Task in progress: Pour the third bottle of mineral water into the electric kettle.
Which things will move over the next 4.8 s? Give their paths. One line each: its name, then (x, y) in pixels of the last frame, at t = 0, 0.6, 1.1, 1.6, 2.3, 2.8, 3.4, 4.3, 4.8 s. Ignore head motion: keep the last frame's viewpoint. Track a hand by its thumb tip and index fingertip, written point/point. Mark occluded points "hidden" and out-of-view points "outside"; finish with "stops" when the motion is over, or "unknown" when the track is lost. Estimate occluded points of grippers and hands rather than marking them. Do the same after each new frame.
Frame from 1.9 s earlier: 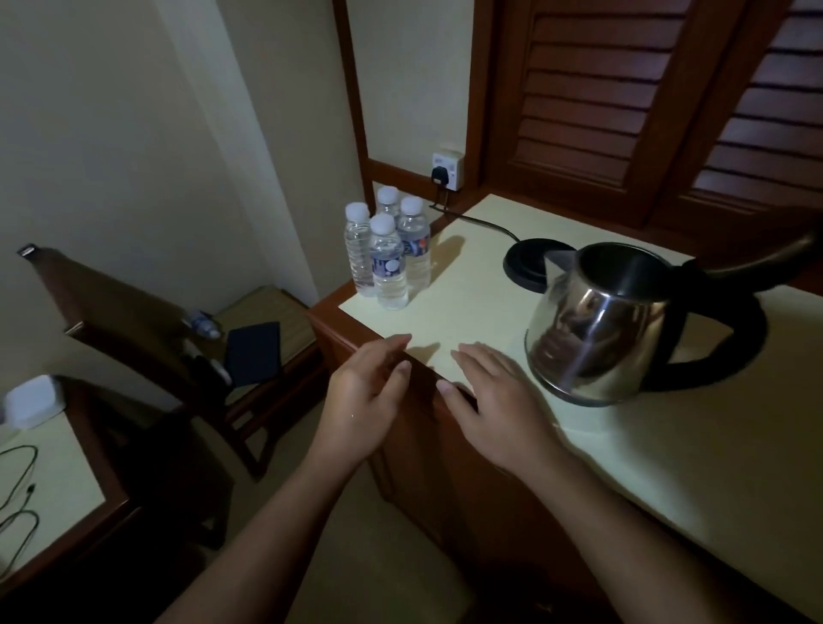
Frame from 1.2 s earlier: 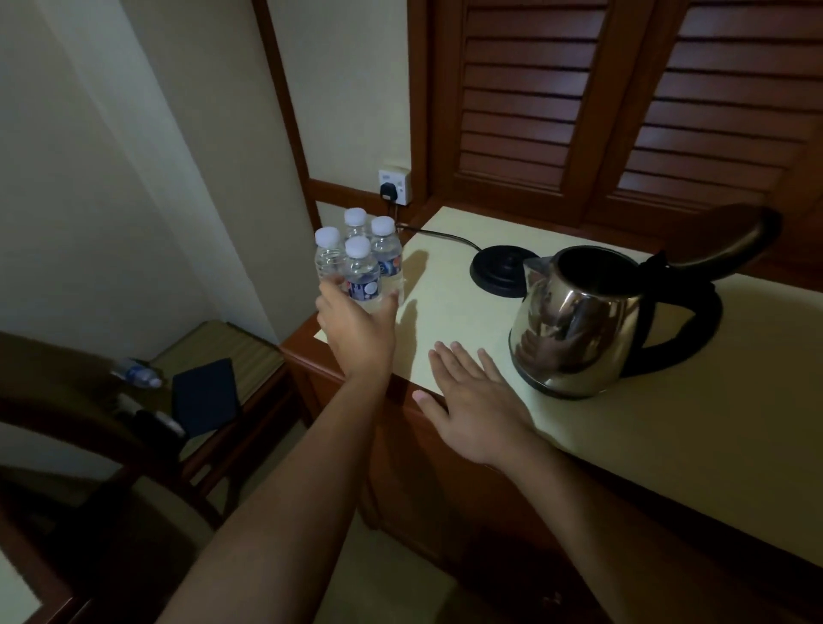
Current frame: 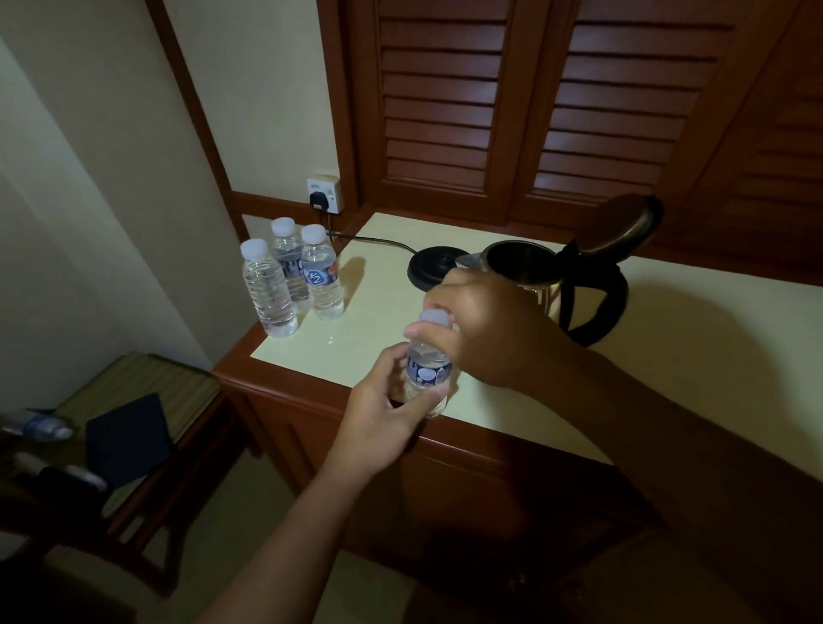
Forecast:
clear water bottle with blue label: (428, 367) (457, 383) (488, 395) (473, 373) (473, 284) (479, 233) (505, 236) (502, 233) (480, 238)
white bottle cap: (435, 319) (472, 336) (548, 333) (570, 394) stops
left hand: (442, 389)/(423, 351) (452, 402)/(455, 354) (474, 420)/(482, 377) (465, 397)/(468, 355) (468, 310)/(460, 257) (446, 243)/(471, 187) (441, 263)/(496, 203) (438, 257)/(495, 194) (469, 255)/(461, 212)
right hand: (410, 321)/(436, 322) (450, 346)/(441, 314) (550, 350)/(520, 317) (569, 402)/(567, 412) (544, 400)/(591, 355) (547, 396)/(591, 352) (549, 396)/(589, 355) (553, 399)/(578, 362) (564, 396)/(568, 376)

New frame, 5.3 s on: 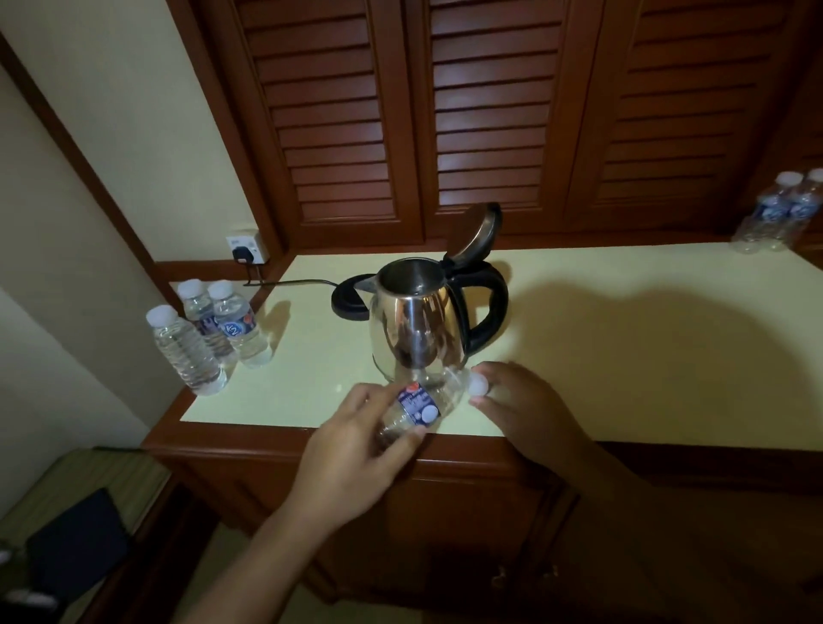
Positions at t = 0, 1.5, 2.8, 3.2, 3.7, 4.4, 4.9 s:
clear water bottle with blue label: (419, 404) (662, 326) (760, 249) (783, 248) (786, 243) (797, 242) (797, 242)
white bottle cap: (476, 383) hidden outside outside outside outside hidden
left hand: (422, 429)/(409, 380) (690, 294)/(728, 335) (785, 264)/(787, 239) (811, 256)/(804, 237) (819, 257)/(794, 249) (749, 271)/(757, 255) (553, 366)/(546, 345)
right hand: (475, 392)/(473, 374) (753, 228)/(751, 283) outside outside/(813, 289) outside/(803, 280) (789, 272)/(772, 261) (588, 365)/(556, 337)

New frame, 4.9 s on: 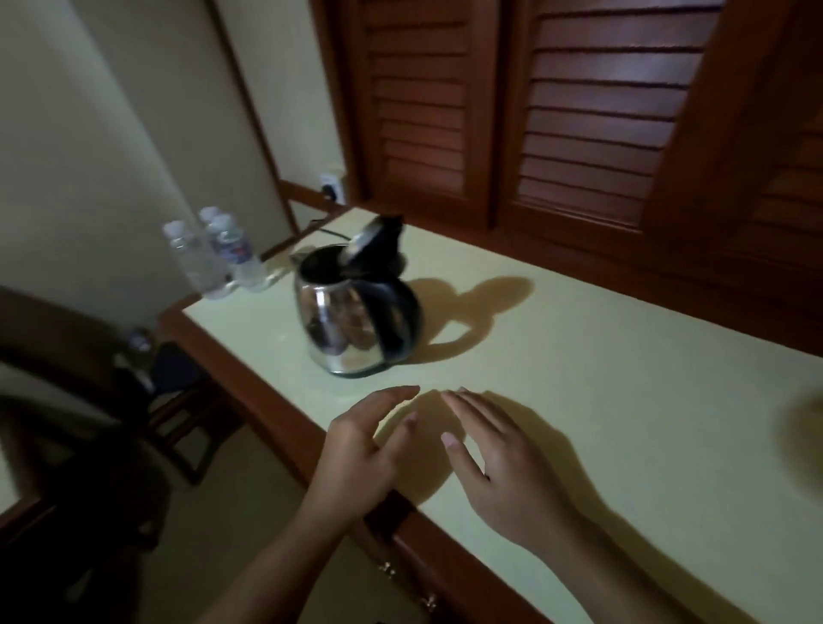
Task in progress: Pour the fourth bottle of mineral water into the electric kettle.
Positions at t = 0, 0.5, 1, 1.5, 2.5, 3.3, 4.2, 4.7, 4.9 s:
clear ribbed water bottle without label: (197, 262) (197, 262) (197, 262) (194, 257) (254, 361) (268, 357) (272, 352) (267, 348) (262, 339)
white bottle cap: (175, 229) (175, 229) (175, 229) (185, 228) (222, 319) (243, 316) (322, 368) (360, 393) (360, 393)
left hand: (413, 417)/(421, 392) (193, 383)/(203, 359) (170, 298)/(152, 273) (209, 276)/(190, 264) (259, 385)/(267, 352) (256, 374)/(284, 352) (264, 374)/(284, 353) (258, 372)/(280, 348) (256, 357)/(276, 335)
right hand: (446, 435)/(443, 388) (233, 400)/(240, 363) (223, 359)/(262, 326) (223, 361)/(263, 328) (205, 313)/(251, 317) (255, 336)/(234, 301) (344, 399)/(351, 407) (322, 394)/(408, 374) (322, 395)/(406, 371)

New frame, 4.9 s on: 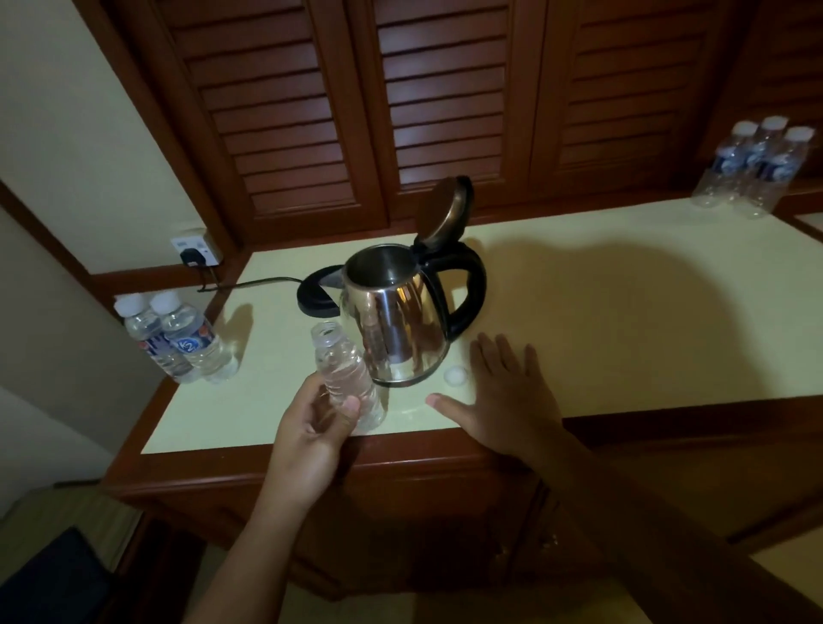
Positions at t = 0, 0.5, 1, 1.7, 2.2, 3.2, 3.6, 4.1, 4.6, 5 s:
clear ribbed water bottle without label: (347, 378) (316, 273) (322, 246) (344, 243) (343, 243) (405, 420) (478, 427) (550, 377) (801, 267) outside
white bottle cap: (455, 376) (455, 376) (455, 376) (455, 376) (455, 376) (459, 387) (546, 384) (623, 335) (703, 257) (750, 211)
left hand: (360, 396)/(353, 368) (310, 299)/(295, 255) (278, 275)/(298, 213) (280, 269)/(321, 203) (281, 272)/(321, 197) (402, 444)/(395, 415) (466, 420)/(471, 425) (541, 361)/(556, 401) (781, 252)/outside outside
right hand: (432, 395)/(475, 334) (433, 391)/(476, 333) (435, 387)/(477, 329) (442, 383)/(471, 331) (447, 383)/(453, 352) (457, 404)/(441, 370) (548, 407)/(530, 366) (624, 356)/(600, 316) outside outside

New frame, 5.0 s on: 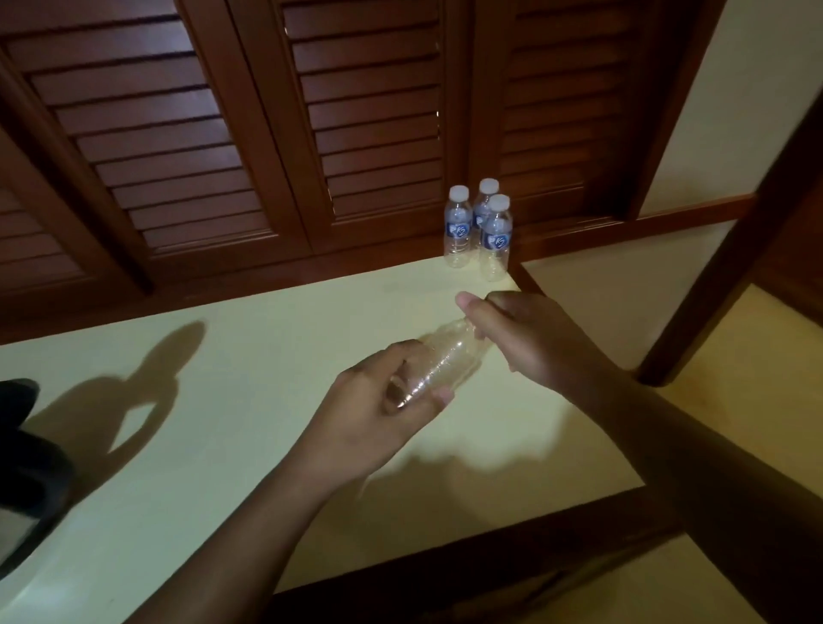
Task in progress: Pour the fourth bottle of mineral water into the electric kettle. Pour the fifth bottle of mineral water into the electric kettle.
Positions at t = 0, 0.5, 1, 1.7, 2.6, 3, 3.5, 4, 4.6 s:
clear ribbed water bottle without label: (437, 364) (466, 292) (483, 243) (479, 237) hidden hidden hidden hidden hidden
white bottle cap: (357, 336) (468, 251) (482, 213) (480, 203) hidden hidden hidden hidden hidden
left hand: (443, 392)/(437, 364) (466, 337)/(455, 304) (488, 277)/(468, 259) (486, 272)/(461, 255) (79, 593)/(55, 546) outside outside outside outside
right hand: (462, 295)/(490, 344) (499, 277)/(483, 279) (496, 321)/(501, 307) (492, 317)/(501, 295) (110, 556)/(81, 516) outside outside outside outside

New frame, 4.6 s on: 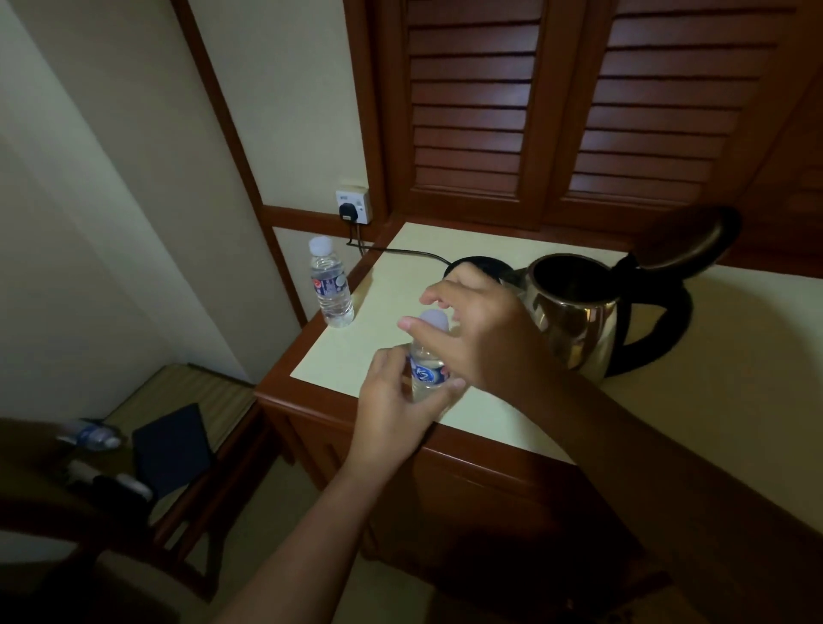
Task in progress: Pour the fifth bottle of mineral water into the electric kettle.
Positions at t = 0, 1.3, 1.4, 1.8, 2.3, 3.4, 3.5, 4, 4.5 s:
clear water bottle with blue and red label: (431, 364) (490, 378) (488, 376) (486, 370) (480, 275) (524, 246) stops
white bottle cap: (433, 319) hidden hidden (619, 409) stops
left hand: (456, 382)/(429, 360) (503, 401)/(498, 368) (502, 398)/(498, 368) (504, 395)/(499, 363) (492, 298)/(489, 260) (473, 276)/(521, 208) (478, 277)/(524, 209) (475, 275)/(534, 208) (487, 275)/(530, 207)
right hand: (407, 318)/(431, 298) (608, 413)/(599, 415) (613, 419)/(613, 424) (597, 417)/(642, 386) (594, 414)/(645, 379) (594, 410)/(646, 374) (596, 410)/(646, 373) (595, 411)/(645, 375) (604, 411)/(637, 378)

